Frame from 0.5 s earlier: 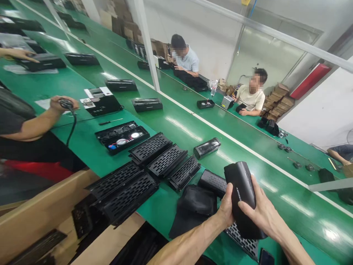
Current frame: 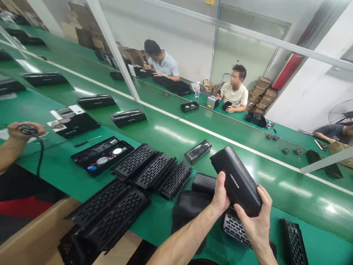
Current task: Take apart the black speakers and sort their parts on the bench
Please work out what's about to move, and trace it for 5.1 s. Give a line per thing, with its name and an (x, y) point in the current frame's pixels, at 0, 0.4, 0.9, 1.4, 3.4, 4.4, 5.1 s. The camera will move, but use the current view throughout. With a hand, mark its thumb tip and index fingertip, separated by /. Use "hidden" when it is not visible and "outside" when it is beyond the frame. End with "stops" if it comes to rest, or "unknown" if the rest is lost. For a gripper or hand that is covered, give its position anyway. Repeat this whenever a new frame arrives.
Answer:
black speaker with grille: (236, 180) (244, 190) (243, 192) (238, 188) (244, 205) (242, 218) (238, 221)
left hand: (222, 172)/(233, 167) (227, 190)/(233, 153) (233, 191)/(231, 159) (230, 188)/(238, 180) (240, 191)/(234, 177) (237, 232)/(235, 187) (237, 229)/(231, 187)
right hand: (240, 204)/(260, 189) (259, 216)/(272, 195) (264, 215)/(278, 194) unknown

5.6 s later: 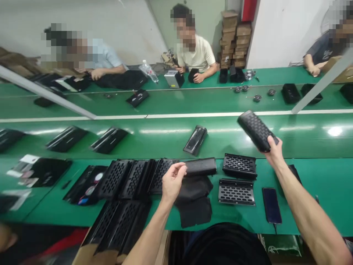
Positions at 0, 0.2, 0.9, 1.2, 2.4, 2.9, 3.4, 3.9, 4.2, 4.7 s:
black speaker with grille: (257, 131) (261, 133) (265, 135) stops
black perforated grille panel: (236, 192) (236, 192) (236, 192) (236, 192) (236, 191) (236, 193) (233, 194) (233, 198) (232, 199) (224, 182)
black fabric sheet: (196, 211) (196, 211) (198, 210) (193, 209) (236, 191) (236, 193) (233, 194) (232, 197) (232, 198) (222, 181)
left hand: (186, 165)/(186, 164) (181, 193)/(182, 197) (199, 208)/(200, 211) (196, 213)/(197, 220) (220, 194)/(217, 199) (220, 190)/(217, 196) (216, 190)/(212, 196) (212, 191)/(209, 197) (210, 191)/(207, 197) (192, 191)/(206, 174)
right hand: (269, 134)/(275, 136) (265, 133)/(271, 137) (260, 158)/(262, 157) (201, 216)/(203, 203) (248, 188)/(252, 193) (251, 191)/(254, 191) (250, 189)/(251, 191) (254, 192)/(253, 191) (255, 193)/(253, 191) (245, 183)/(243, 181)

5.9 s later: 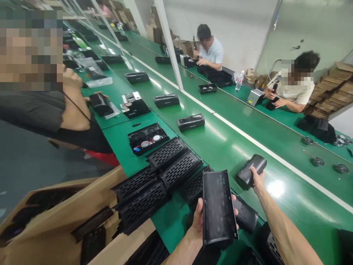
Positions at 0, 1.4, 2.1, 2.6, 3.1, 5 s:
black speaker body: (251, 171) outside outside outside outside outside
black perforated grille panel: (218, 208) hidden outside outside hidden outside
left hand: (199, 200)/(234, 199) outside outside/(277, 191) outside/(325, 237) outside/(281, 217) outside/(272, 223)
right hand: (252, 164)/(256, 165) outside/(307, 224) outside unknown

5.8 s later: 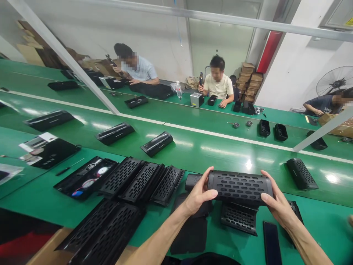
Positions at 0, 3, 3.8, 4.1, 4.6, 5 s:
black speaker body: (240, 188) (266, 166) stops
black perforated grille panel: (240, 188) (267, 167) stops
black fabric sheet: (190, 236) (194, 226) (240, 215) (241, 216) (241, 212) (238, 212)
left hand: (216, 192)/(213, 168) (198, 241)/(194, 254) (221, 211)/(219, 213) (224, 212)/(222, 216) (221, 207)/(213, 218) (216, 207)/(210, 218)
right hand: (262, 191)/(261, 171) (258, 194)/(258, 197) (253, 218)/(257, 223) (254, 216)/(256, 221) (254, 214)/(255, 218) (253, 211)/(255, 218)

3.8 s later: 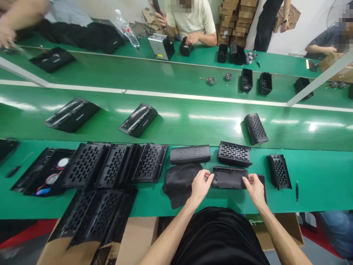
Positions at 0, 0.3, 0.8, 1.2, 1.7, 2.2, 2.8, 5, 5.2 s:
black speaker body: (138, 119) (138, 119) (138, 119) (138, 119) (138, 119) (138, 119) (138, 119) (198, 121) (208, 142)
black perforated grille panel: (230, 178) (230, 178) (227, 182) (224, 185) (224, 186) (224, 186) (225, 184) (147, 173) (173, 171)
black fabric sheet: (230, 179) (230, 180) (227, 183) (224, 185) (224, 186) (224, 186) (224, 184) (151, 171) (172, 171)
left hand: (212, 176)/(211, 177) (216, 176)/(213, 179) (209, 176)/(203, 185) (203, 178)/(199, 187) (204, 184)/(199, 188) (204, 183)/(200, 186) (203, 182)/(200, 185) (121, 177)/(160, 156) (146, 172)/(178, 148)
right hand: (243, 176)/(247, 179) (243, 175)/(246, 177) (244, 176)/(244, 178) (242, 176)/(244, 179) (246, 177)/(245, 180) (246, 178)/(245, 178) (246, 180)/(245, 176) (211, 115)/(204, 126) (207, 147)/(214, 118)

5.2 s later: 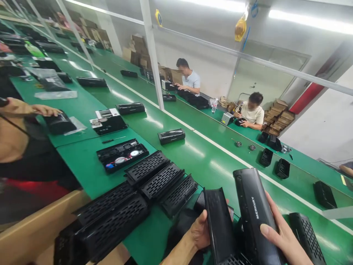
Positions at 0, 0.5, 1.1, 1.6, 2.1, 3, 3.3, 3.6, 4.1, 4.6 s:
black speaker body: (255, 213) (249, 231) (262, 248) (264, 244) (265, 223) (284, 248) (288, 236) (266, 240) (267, 246) outside
black perforated grille panel: (221, 225) hidden hidden hidden (272, 211) (285, 229) hidden hidden hidden (262, 250)
left hand: (205, 212)/(227, 203) (233, 240)/(253, 216) (242, 235)/(257, 221) (250, 231)/(260, 221) (252, 221)/(255, 198) (247, 234)/(252, 190) (247, 230)/(249, 205) (254, 250)/(245, 201) (244, 236)/(239, 202) (234, 246)/(233, 216)
right hand: (260, 220)/(261, 193) (258, 259)/(259, 206) (266, 262)/(269, 210) (267, 258)/(273, 211) (262, 264)/(296, 242) outside/(315, 242) (267, 255)/(291, 222) (273, 261)/(278, 223) outside/(289, 240) outside/(286, 264)

